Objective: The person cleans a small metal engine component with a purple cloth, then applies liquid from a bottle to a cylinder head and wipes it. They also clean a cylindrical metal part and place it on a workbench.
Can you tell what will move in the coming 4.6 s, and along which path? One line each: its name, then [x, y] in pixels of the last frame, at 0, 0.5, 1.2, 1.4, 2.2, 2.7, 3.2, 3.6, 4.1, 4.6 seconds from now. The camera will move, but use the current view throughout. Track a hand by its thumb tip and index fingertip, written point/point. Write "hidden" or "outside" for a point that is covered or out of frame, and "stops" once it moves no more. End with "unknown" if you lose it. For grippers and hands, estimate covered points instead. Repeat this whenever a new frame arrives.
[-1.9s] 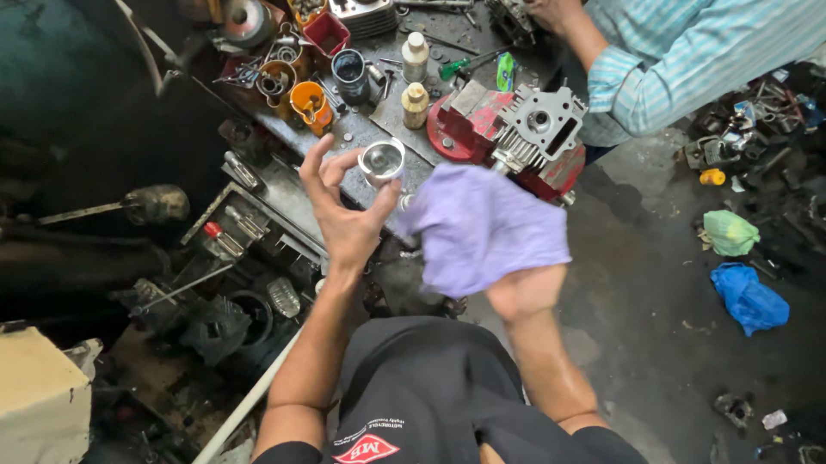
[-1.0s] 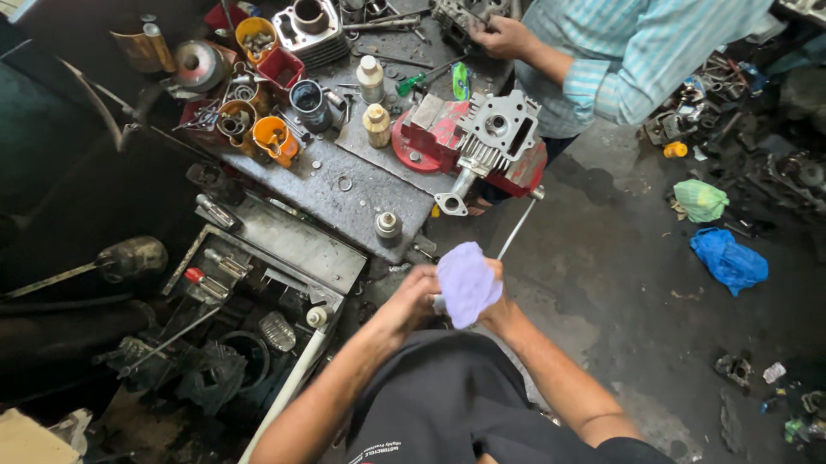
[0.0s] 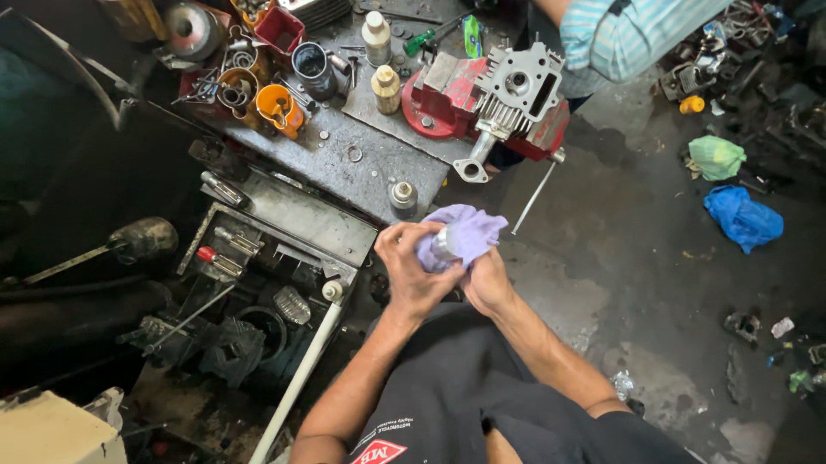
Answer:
small silver metal piston: [443, 245] [421, 242] [416, 246] [414, 247] [531, 229] [719, 274] [797, 280] [804, 249] outside outside
purple cloth: [470, 236] [450, 240] [422, 244] [439, 253] [547, 282] [735, 327] [741, 294] outside outside outside
left hand: [458, 263]/[430, 228] [440, 259]/[404, 225] [420, 265]/[385, 235] [426, 266]/[393, 230] [534, 255]/[514, 208] [719, 283]/[709, 235] [768, 288]/outside outside/[815, 256] outside outside
right hand: [461, 233]/[445, 223] [430, 242]/[425, 228] [409, 244]/[411, 235] [418, 251]/[407, 237] [559, 280]/[550, 256] [720, 323]/[730, 303] [782, 283]/[762, 261] outside outside outside

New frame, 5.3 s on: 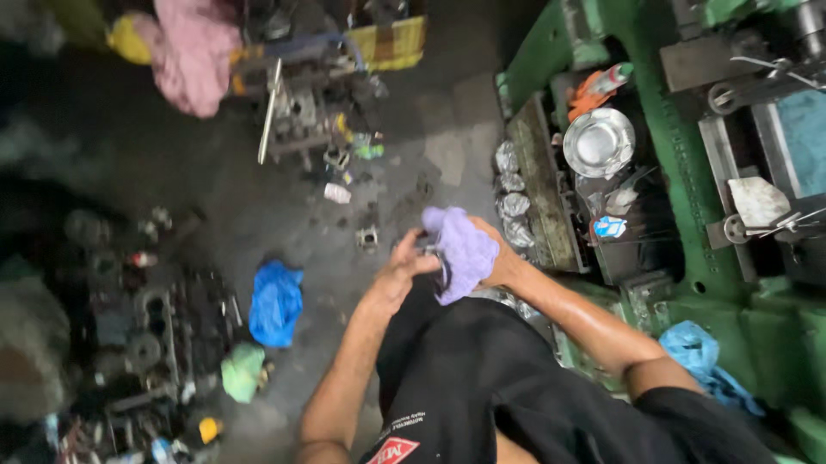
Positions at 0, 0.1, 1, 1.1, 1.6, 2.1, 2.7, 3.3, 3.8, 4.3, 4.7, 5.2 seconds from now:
small silver metal piston: [429, 245] [427, 228] outside outside outside outside outside outside outside outside outside outside
purple cloth: [461, 253] [456, 227] [536, 21] outside outside outside outside outside outside outside outside outside
left hand: [436, 261]/[432, 226] [437, 240]/[423, 203] [538, 13]/outside outside outside outside outside outside outside outside outside outside
right hand: [444, 255]/[437, 229] [438, 224]/[431, 205] [544, 1]/outside outside outside outside outside outside outside outside outside outside

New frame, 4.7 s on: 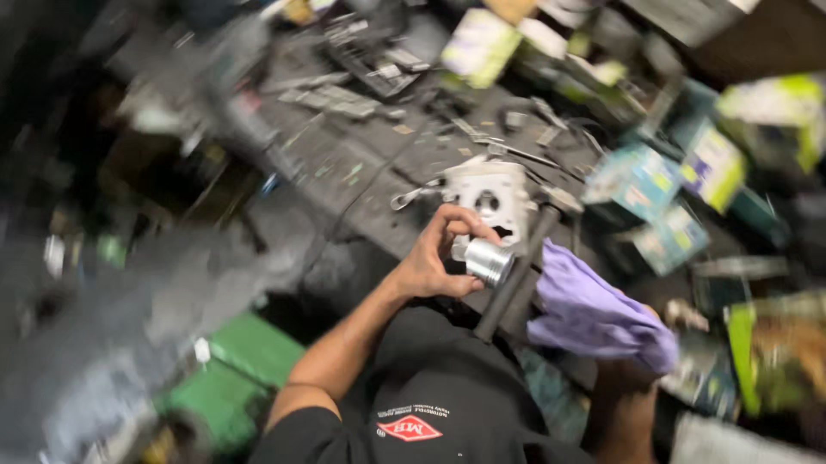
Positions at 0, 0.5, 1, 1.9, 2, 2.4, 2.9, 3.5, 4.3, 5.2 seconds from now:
small silver metal piston: [488, 262] [469, 353] [432, 414] outside outside outside outside [276, 453] outside [242, 447]
purple cloth: [594, 313] [568, 342] [450, 403] [315, 361] [311, 364] [247, 408] [271, 386] [326, 371] [231, 441] outside
left hand: [481, 289]/[477, 228] [469, 374]/[442, 333] [447, 427]/[405, 396] outside outside outside outside [294, 448]/[249, 447] outside [256, 436]/[228, 426]
right hand: [594, 327]/[565, 311] [483, 382]/[468, 353] [440, 414]/[433, 390] [297, 358]/[287, 356] [295, 361]/[283, 360] [233, 409]/[216, 402] [238, 383]/[235, 383] [277, 385]/[280, 388] [225, 436]/[203, 425] [233, 449]/[228, 447]

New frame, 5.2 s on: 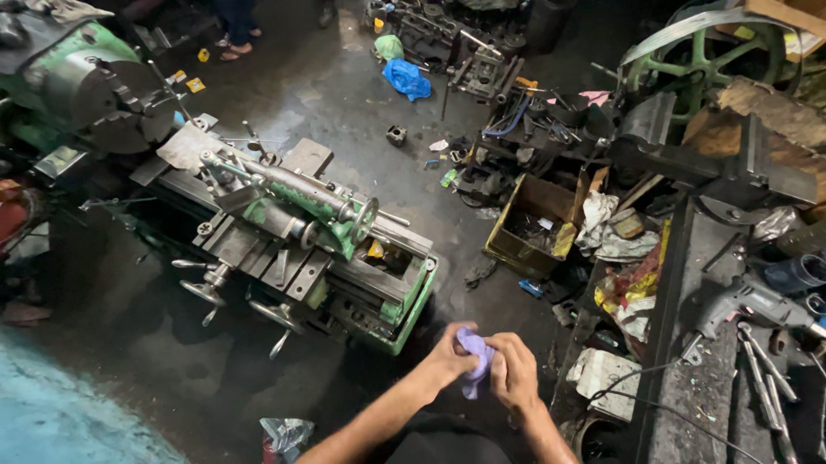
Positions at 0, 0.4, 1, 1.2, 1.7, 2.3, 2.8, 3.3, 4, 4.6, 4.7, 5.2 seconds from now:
small silver metal piston: [461, 345] [459, 356] [456, 374] hidden hidden hidden hidden [498, 333] [519, 418] outside outside outside
purple cloth: [475, 358] [470, 375] [480, 378] [471, 362] [463, 354] [447, 332] [496, 349] [535, 402] [528, 436] outside outside outside
left hand: [479, 360]/[476, 331] [471, 373]/[462, 339] [466, 381]/[473, 351] [464, 373]/[468, 341] [457, 361]/[456, 321] [454, 342]/[421, 292] [480, 362]/[464, 301] [495, 356]/[508, 301] [509, 434]/[543, 411] outside outside outside/[488, 439]
right hand: [496, 351]/[488, 343] [476, 348]/[472, 358] [484, 339]/[465, 349] [491, 343]/[467, 340] [479, 337]/[461, 326] [455, 360]/[488, 307] [528, 362]/[522, 323] [590, 439]/[595, 430] [520, 458]/[531, 446] outside outside [510, 459]/[506, 454]

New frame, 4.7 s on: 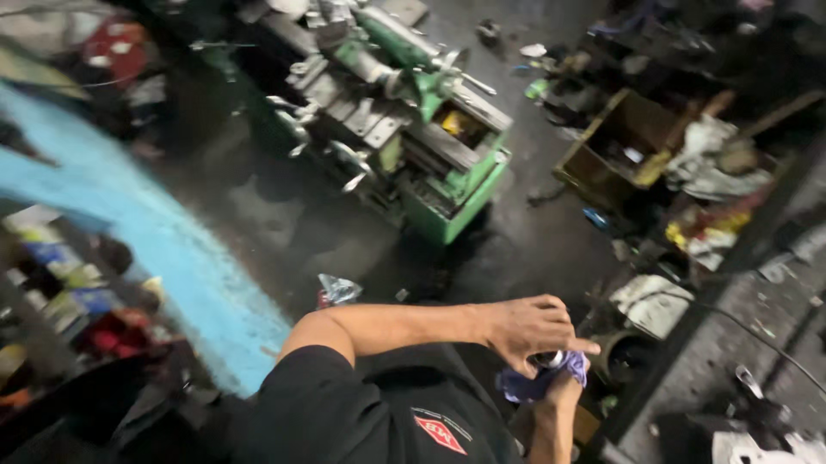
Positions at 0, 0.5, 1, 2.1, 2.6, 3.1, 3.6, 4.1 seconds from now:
small silver metal piston: [549, 358] [508, 320] [514, 306] [523, 322] [523, 334] outside outside outside
purple cloth: [549, 375] [527, 326] [527, 338] hidden hidden outside stops
left hand: [530, 373]/[597, 350] [522, 313]/[523, 296] [509, 319]/[533, 296] [505, 323]/[561, 306] [510, 336]/[560, 326] outside outside outside
right hand: [577, 345]/[559, 328] [541, 310]/[537, 309] [542, 308]/[540, 296] outside outside outside outside outside

